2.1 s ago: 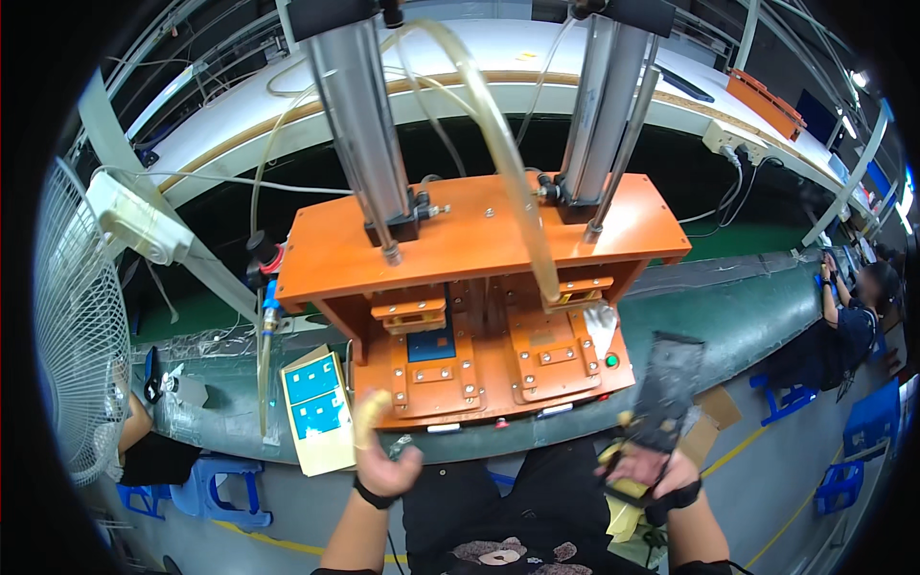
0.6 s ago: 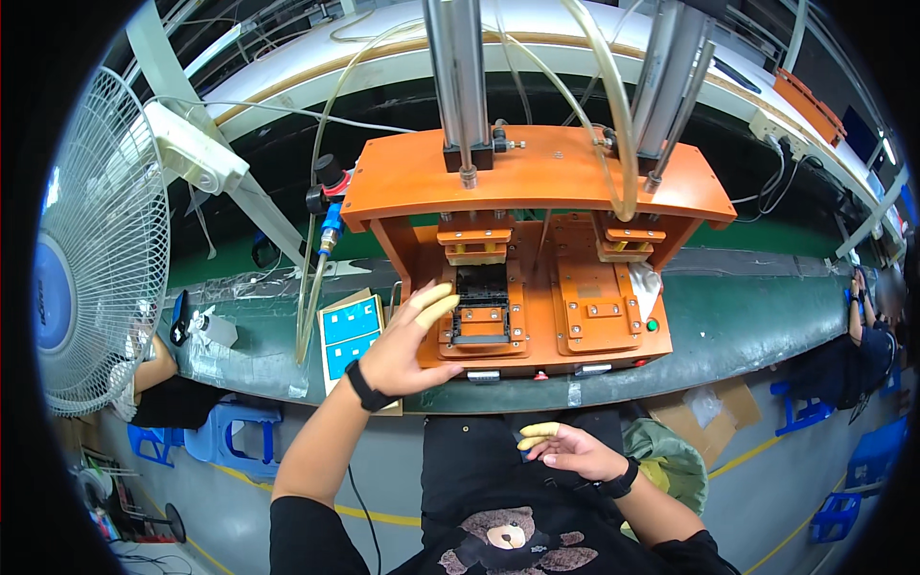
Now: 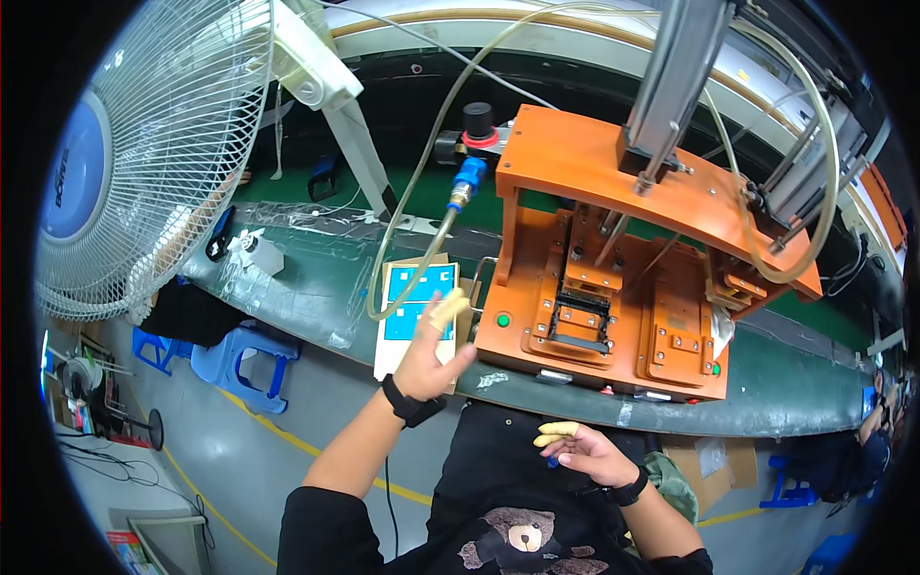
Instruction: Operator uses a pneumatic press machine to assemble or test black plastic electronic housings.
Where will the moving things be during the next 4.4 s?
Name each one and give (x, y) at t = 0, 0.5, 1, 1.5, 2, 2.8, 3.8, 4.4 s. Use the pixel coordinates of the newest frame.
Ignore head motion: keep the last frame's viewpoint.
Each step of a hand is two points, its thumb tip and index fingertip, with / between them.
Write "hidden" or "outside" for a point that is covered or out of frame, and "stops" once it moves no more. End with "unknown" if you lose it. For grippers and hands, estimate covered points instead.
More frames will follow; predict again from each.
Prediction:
black plastic housing: (581, 318) (581, 318) (581, 318) (582, 303) (733, 398) hidden hidden hidden
blue adhesive film: (413, 322) (422, 324) (312, 288) (435, 419) (553, 327) (541, 285) (576, 287) (579, 280)
left hand: (474, 356)/(464, 305) (452, 345)/(438, 319) (275, 275)/(279, 273) (399, 395)/(403, 391) (539, 279)/(539, 272) (536, 229)/(542, 215) (543, 302)/(551, 282) (583, 455)/(603, 418)
right hand: (557, 461)/(544, 430) (453, 429)/(443, 391) (449, 423)/(446, 388) (593, 355)/(599, 332) (802, 407)/(800, 392) (729, 308)/(724, 309) (732, 348)/(726, 345) (601, 476)/(604, 430)

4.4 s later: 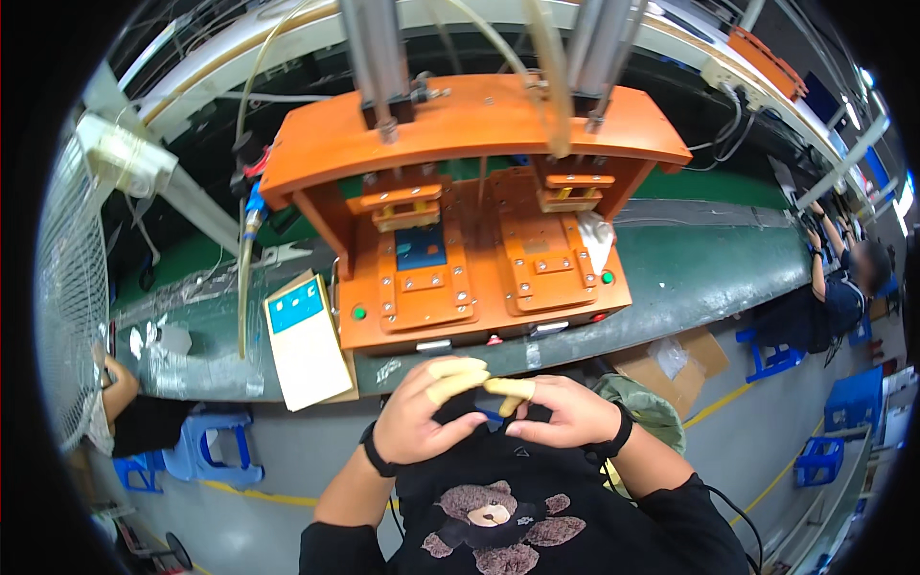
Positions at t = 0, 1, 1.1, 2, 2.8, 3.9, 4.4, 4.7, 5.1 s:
left hand: (480, 418)/(481, 376) (469, 446)/(471, 422) (471, 445)/(473, 420) (468, 450)/(470, 427) (479, 453)/(477, 420) (472, 423)/(459, 413) (459, 411)/(452, 404) (468, 413)/(461, 407) (429, 415)/(423, 398)
right hand: (512, 433)/(494, 386) (474, 477)/(477, 446) (477, 471)/(483, 443) (483, 457)/(481, 439) (483, 462)/(473, 441) (463, 454)/(457, 379) (460, 438)/(464, 374) (469, 429)/(469, 393) (464, 412)/(453, 397)

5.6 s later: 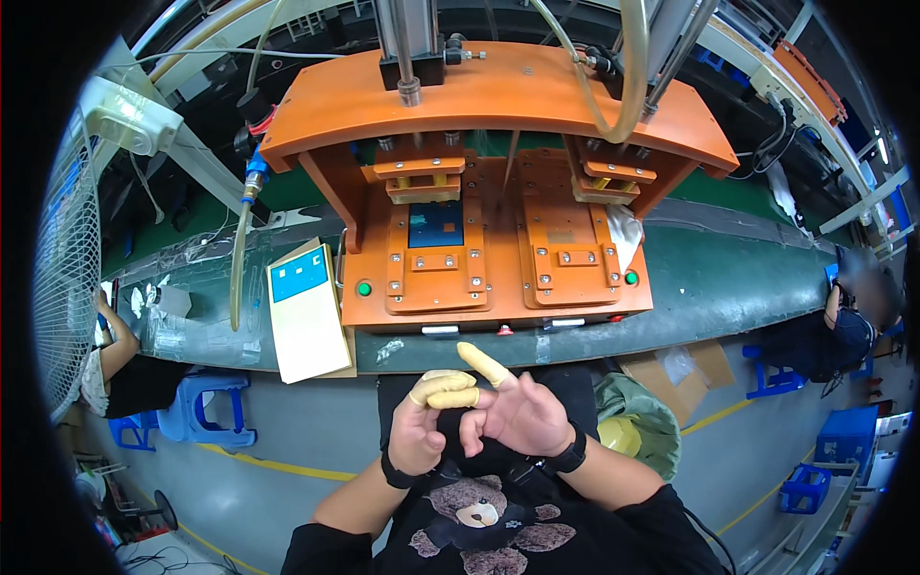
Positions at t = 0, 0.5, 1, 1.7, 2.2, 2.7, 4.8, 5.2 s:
left hand: (441, 435)/(460, 387) (474, 421)/(480, 395) (481, 427)/(485, 387) (467, 481)/(491, 454) (473, 497)/(507, 463) (481, 478)/(499, 441) (344, 294)/(336, 268) (345, 297)/(332, 267)
right hand: (527, 370)/(461, 348) (555, 381)/(447, 363) (551, 404)/(438, 378) (486, 439)/(470, 416) (477, 434)/(466, 411) (474, 437)/(463, 409) (650, 293)/(642, 271) (652, 288)/(644, 268)

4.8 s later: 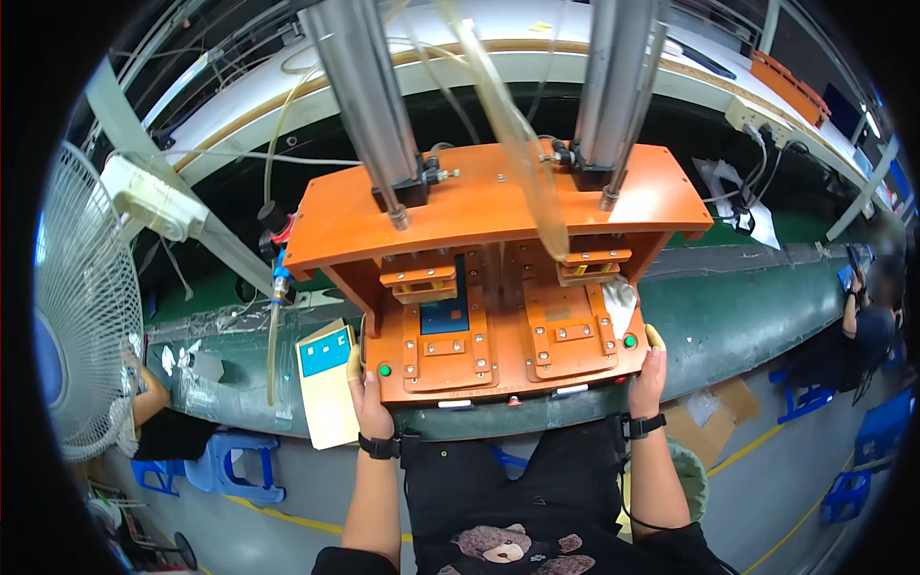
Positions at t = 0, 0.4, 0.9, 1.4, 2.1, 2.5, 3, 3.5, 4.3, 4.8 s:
black plastic housing: (736, 206) (736, 206) (736, 206) (736, 206) (736, 206) (710, 187) (747, 324) (477, 395) (444, 342) (444, 342)
left hand: (369, 372)/(360, 348) (370, 375)/(357, 348) (368, 378)/(367, 351) (357, 383)/(364, 368) (345, 388)/(362, 367) (336, 399)/(351, 377) (355, 402)/(333, 381) (475, 469)/(481, 426) (433, 391)/(432, 326) (384, 432)/(355, 399)

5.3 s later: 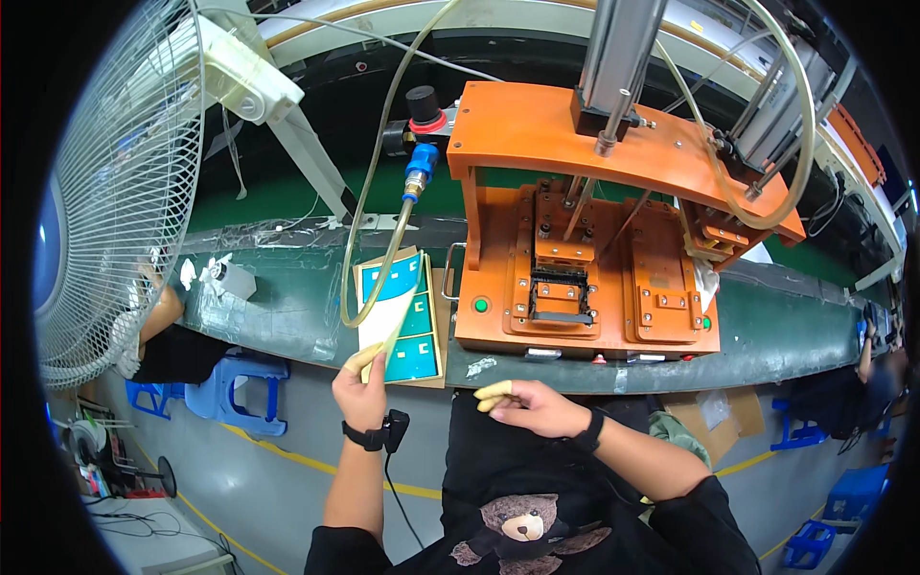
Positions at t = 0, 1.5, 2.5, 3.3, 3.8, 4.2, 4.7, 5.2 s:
black plastic housing: (561, 292) (561, 292) (700, 397) (632, 170) hidden hidden hidden hidden
blue adhesive film: (391, 282) (554, 398) (453, 360) (465, 352) (470, 354) (475, 358) (533, 294) (543, 252)
yellow backing sheet: (387, 319) (674, 471) (652, 477) stops
white foam sheet: hidden (741, 239) (741, 239) (741, 239) (732, 224) (710, 204) (753, 282) (749, 351)
left hand: (384, 359)/(381, 351) (502, 380)/(506, 373) (401, 340)/(402, 331) (408, 322)/(405, 321) (413, 314)/(414, 311) (411, 318)/(412, 316) (505, 241)/(506, 233) (512, 175)/(531, 168)
right hand: (493, 415)/(477, 396) (675, 482)/(675, 478) (733, 399)/(741, 374) (660, 179)/(650, 184) (695, 243)/(711, 239) (704, 229)/(697, 219) (764, 307)/(761, 294) (752, 401)/(754, 388)

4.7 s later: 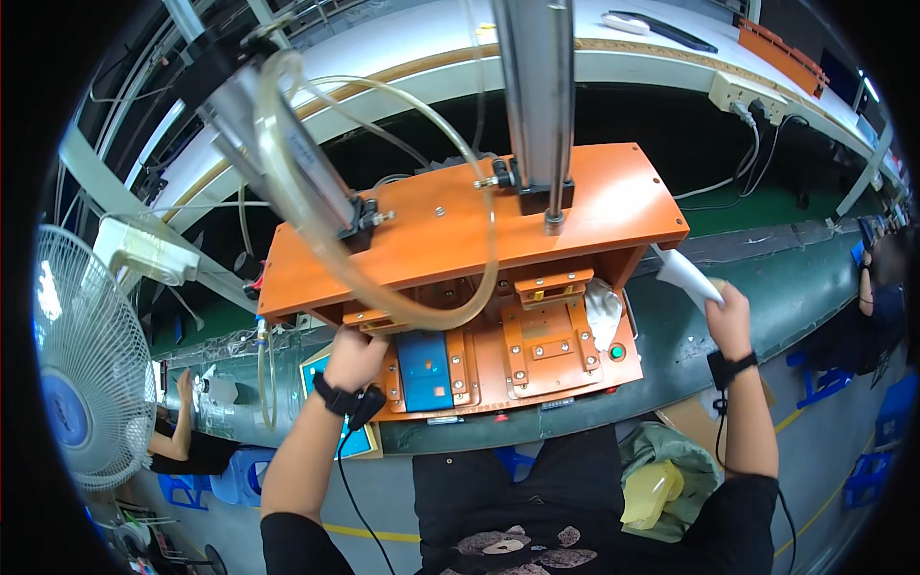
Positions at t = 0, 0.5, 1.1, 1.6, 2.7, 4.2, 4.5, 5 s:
black plastic housing: hidden hidden hidden hidden hidden (371, 220) (382, 231) (337, 247)
blue adhesive film: (424, 369) (428, 326) (433, 329) (414, 334) stops
white foam sheet: (687, 277) (688, 366) (660, 404) (627, 443) (337, 404) (316, 236) (322, 235) (292, 245)
left hand: (390, 326)/(393, 317) (385, 261)/(403, 246) (392, 259)/(412, 251) (400, 334)/(398, 309) (311, 426)/(314, 411) (376, 240)/(380, 231) (381, 239)/(383, 232) (326, 217)/(326, 206)
right hand: (714, 297)/(708, 284) (710, 416)/(709, 401) (695, 453)/(702, 436) (657, 485)/(668, 469) (435, 490)/(419, 483) (477, 470)/(463, 461) (474, 466)/(459, 459) (466, 463)/(452, 456)

